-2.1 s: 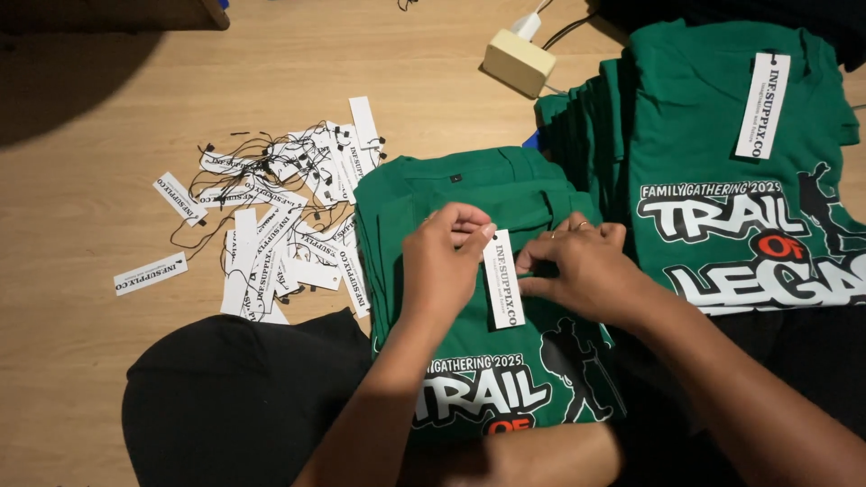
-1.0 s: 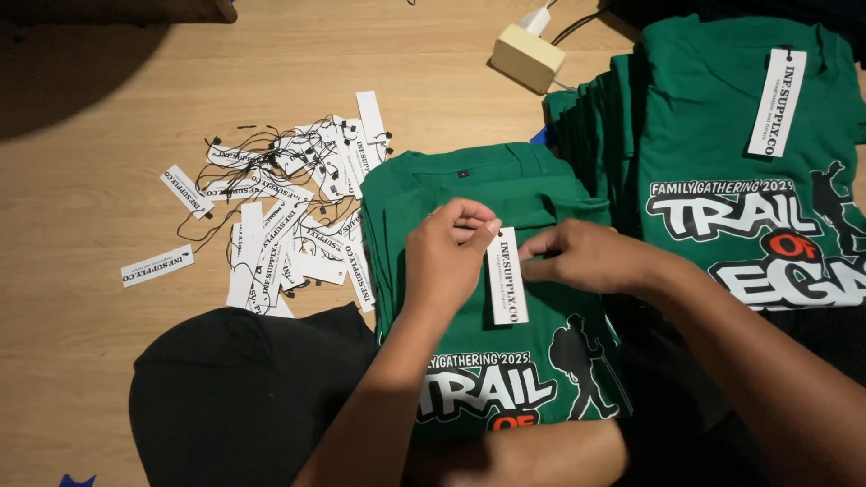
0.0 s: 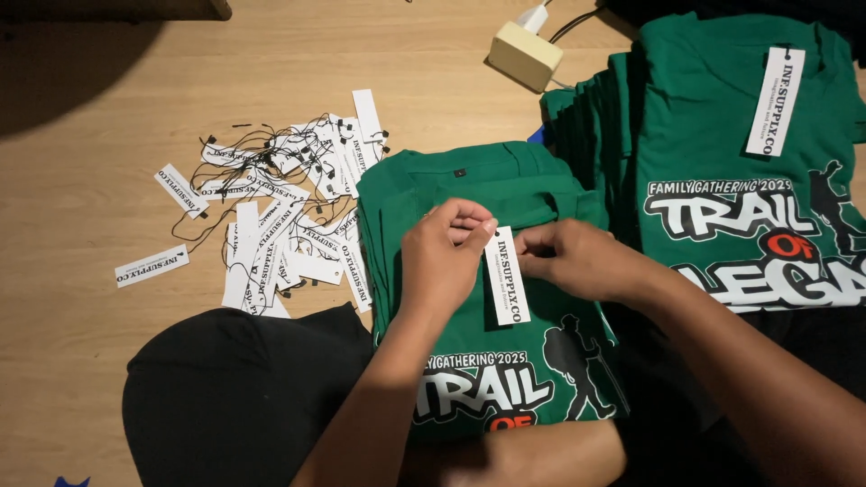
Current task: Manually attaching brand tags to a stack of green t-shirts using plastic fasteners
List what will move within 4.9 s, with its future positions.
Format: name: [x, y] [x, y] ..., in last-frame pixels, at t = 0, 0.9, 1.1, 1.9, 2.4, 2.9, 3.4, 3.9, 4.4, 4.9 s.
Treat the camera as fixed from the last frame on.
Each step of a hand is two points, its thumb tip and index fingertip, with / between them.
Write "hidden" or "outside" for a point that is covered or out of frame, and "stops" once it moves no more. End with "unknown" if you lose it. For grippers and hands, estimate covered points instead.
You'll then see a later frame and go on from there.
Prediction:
green printed t-shirt: [509, 329] [508, 326] [507, 324] [498, 315] [497, 313] [493, 307] [492, 304] [494, 304] [494, 304] [490, 279]
white brand tag: [507, 276] [503, 277] [498, 272] [497, 262] [497, 262] [497, 262] [497, 262] [497, 262] [495, 264] [485, 248]
left hand: [488, 225]/[487, 219] [492, 225]/[486, 224] [479, 215]/[482, 215] [455, 241]/[443, 195] [463, 252]/[430, 204] [405, 277]/[380, 263] [401, 262]/[384, 269] [402, 203]/[387, 189] [408, 221]/[405, 197] [382, 179]/[369, 174]
right hand: [509, 266]/[511, 275] [515, 276]/[542, 260] [551, 265]/[559, 236] [532, 224]/[543, 180] [523, 248]/[542, 196] [566, 270]/[593, 234] [571, 250]/[587, 242] [572, 188]/[583, 163] [564, 192]/[588, 165] [562, 174]/[591, 163]

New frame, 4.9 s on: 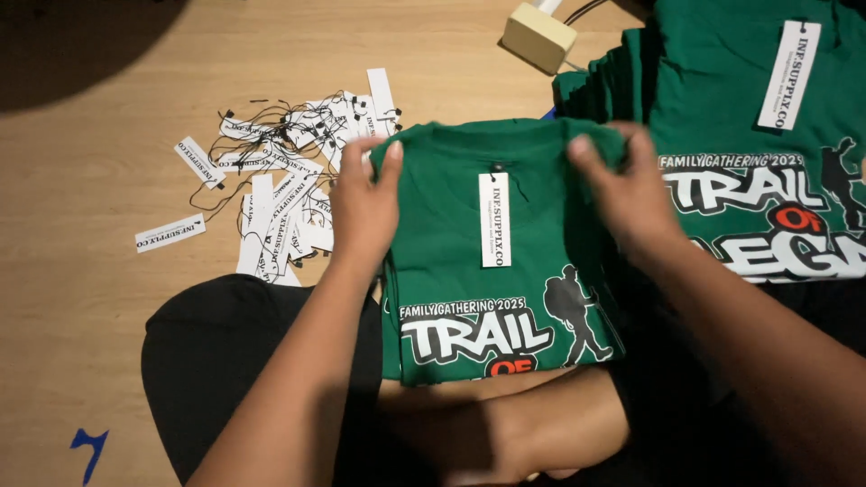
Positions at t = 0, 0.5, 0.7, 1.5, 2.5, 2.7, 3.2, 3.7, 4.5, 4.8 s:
left hand: [395, 148]/[382, 144] [411, 237]/[417, 207] [443, 253]/[425, 220] [502, 281]/[504, 213] [510, 248]/[508, 204] [506, 242]/[509, 205] [500, 239]/[507, 205] [497, 236]/[507, 203] [460, 236]/[430, 193] [435, 238]/[384, 210]
right hand: [572, 146]/[601, 138] [580, 204]/[594, 217] [558, 240]/[603, 191] [543, 269]/[535, 187] [538, 272]/[505, 242] [527, 269]/[515, 228] [518, 245]/[521, 226] [512, 233]/[517, 221] [539, 243]/[557, 192] [557, 251]/[589, 214]

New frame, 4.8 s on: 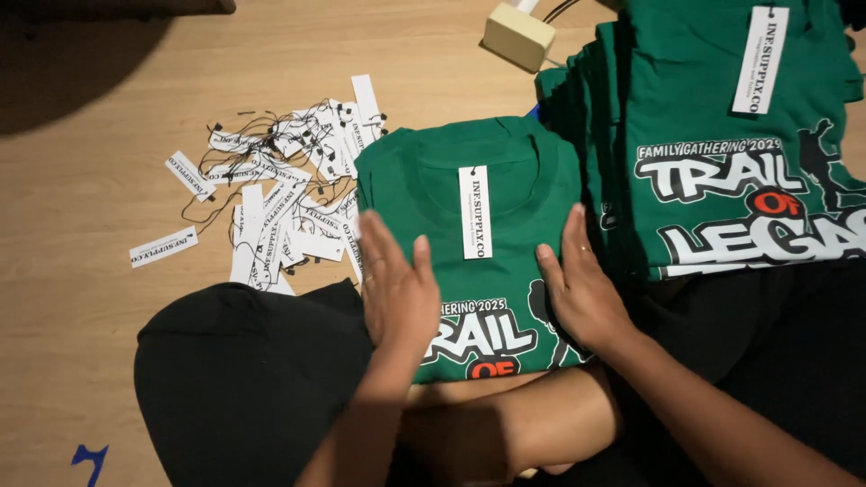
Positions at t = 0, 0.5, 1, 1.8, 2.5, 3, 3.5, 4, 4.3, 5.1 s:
green printed t-shirt: [480, 254] [480, 253] [480, 255] [480, 255] [479, 246] [481, 251] [477, 251] [476, 254] [478, 252] [547, 183]
white brand tag: [475, 212] [475, 212] [475, 212] [476, 212] [470, 199] [471, 204] [471, 206] [471, 206] [471, 206] [543, 113]
left hand: [420, 239]/[369, 214] [397, 239]/[366, 222] [391, 176]/[371, 157] [389, 164]/[379, 161] [389, 182]/[371, 181] [392, 239]/[368, 196] [416, 261]/[400, 215] [407, 265]/[398, 215] [408, 265]/[397, 214] [461, 188]/[452, 116]
right hand: [541, 246]/[573, 207] [550, 235]/[579, 199] [550, 162]/[564, 130] [545, 138]/[558, 126] [527, 153]/[557, 154] [559, 211]/[571, 220] [542, 249]/[554, 187] [545, 258]/[551, 202] [550, 265]/[554, 202] [668, 187]/[676, 90]

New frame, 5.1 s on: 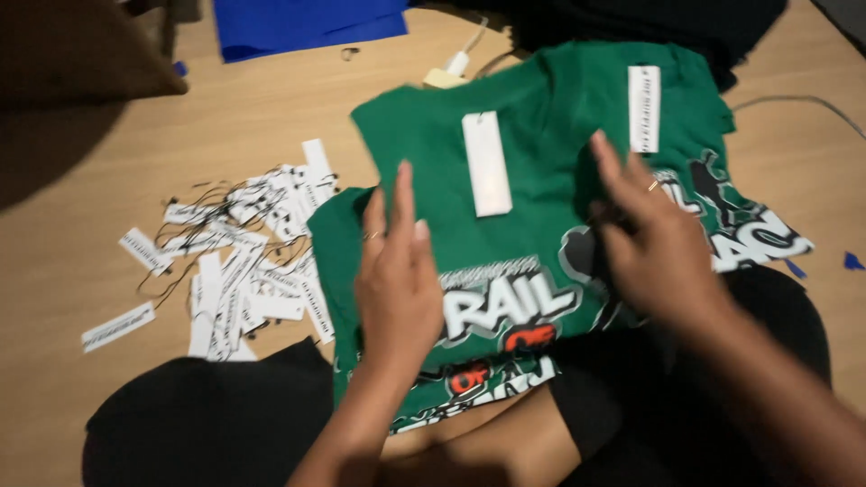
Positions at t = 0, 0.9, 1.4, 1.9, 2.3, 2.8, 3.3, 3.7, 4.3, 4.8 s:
green printed t-shirt: [494, 223] [666, 169] stops
white brand tag: [486, 164] [669, 121] stops
green printed t-shirt: [372, 304] [372, 304] [372, 304] [372, 304] [441, 285] [442, 285] [454, 333] [453, 329] [460, 335] [460, 335]
left hand: [419, 231]/[406, 169] [447, 249]/[422, 202] [439, 294]/[404, 250] [438, 286]/[400, 240] [384, 274]/[352, 289] [378, 266]/[351, 299] [390, 316]/[355, 326] [450, 270]/[435, 227] [406, 285]/[415, 268] [344, 323]/[326, 316]
right hand: [602, 220]/[596, 140] [618, 168]/[611, 123] [457, 307]/[460, 245] [477, 295]/[498, 235] [508, 272]/[540, 262] [507, 262]/[543, 255] [520, 320]/[532, 264] [459, 267]/[459, 220] [446, 300]/[439, 251] [446, 300]/[440, 250]

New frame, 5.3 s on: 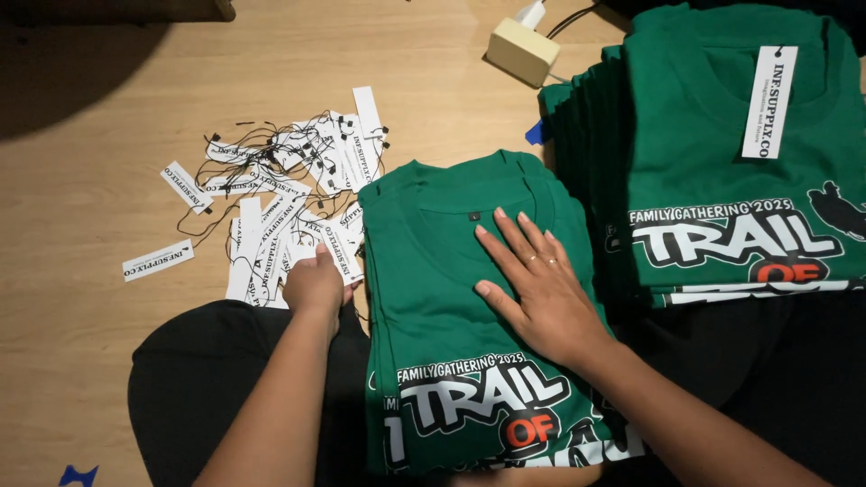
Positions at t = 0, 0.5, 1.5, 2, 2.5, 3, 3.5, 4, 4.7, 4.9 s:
white brand tag: [342, 257] [346, 261] hidden hidden hidden hidden hidden hidden [488, 306] [489, 309]
black string fastener: hidden hidden [483, 271] [455, 270] [434, 270] [436, 301] [450, 306] [451, 305] [509, 298] [513, 298]
left hand: [322, 251]/[328, 267] [362, 301]/[325, 274] [491, 268]/[484, 255] [447, 257]/[443, 277] [369, 210]/[391, 238] [313, 237]/[329, 269] [357, 291]/[353, 269] [347, 265]/[341, 269] [508, 288]/[499, 289] [508, 297]/[511, 291]
right hand: [479, 287]/[475, 231] [480, 286]/[476, 231] [484, 288]/[483, 250] [483, 290]/[477, 266] [491, 303]/[484, 297] [486, 316]/[487, 307] [496, 310]/[486, 297] [500, 308]/[489, 296] [507, 312]/[516, 275] [509, 311]/[521, 281]

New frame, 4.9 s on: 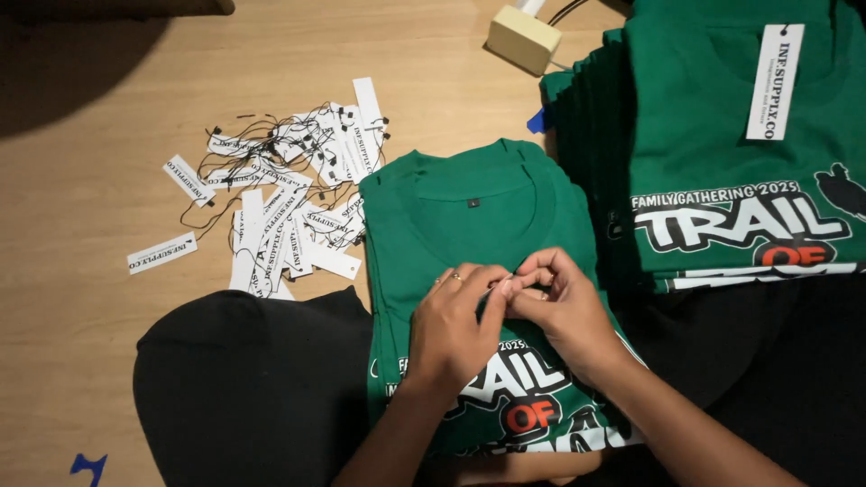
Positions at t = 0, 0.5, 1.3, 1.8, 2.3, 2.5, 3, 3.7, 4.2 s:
left hand: [508, 285]/[511, 280] [496, 291]/[512, 278] [500, 285]/[503, 277] [489, 281]/[497, 268] [498, 294]/[514, 281] [492, 291]/[512, 281] [514, 303]/[517, 281] [519, 305]/[513, 285] [512, 300]/[517, 291]
right hand: [509, 301]/[521, 271] [508, 288]/[525, 268] [524, 293]/[535, 270] [514, 281]/[505, 268] [511, 294]/[526, 267] [516, 287]/[535, 267] [517, 283]/[510, 262] stops

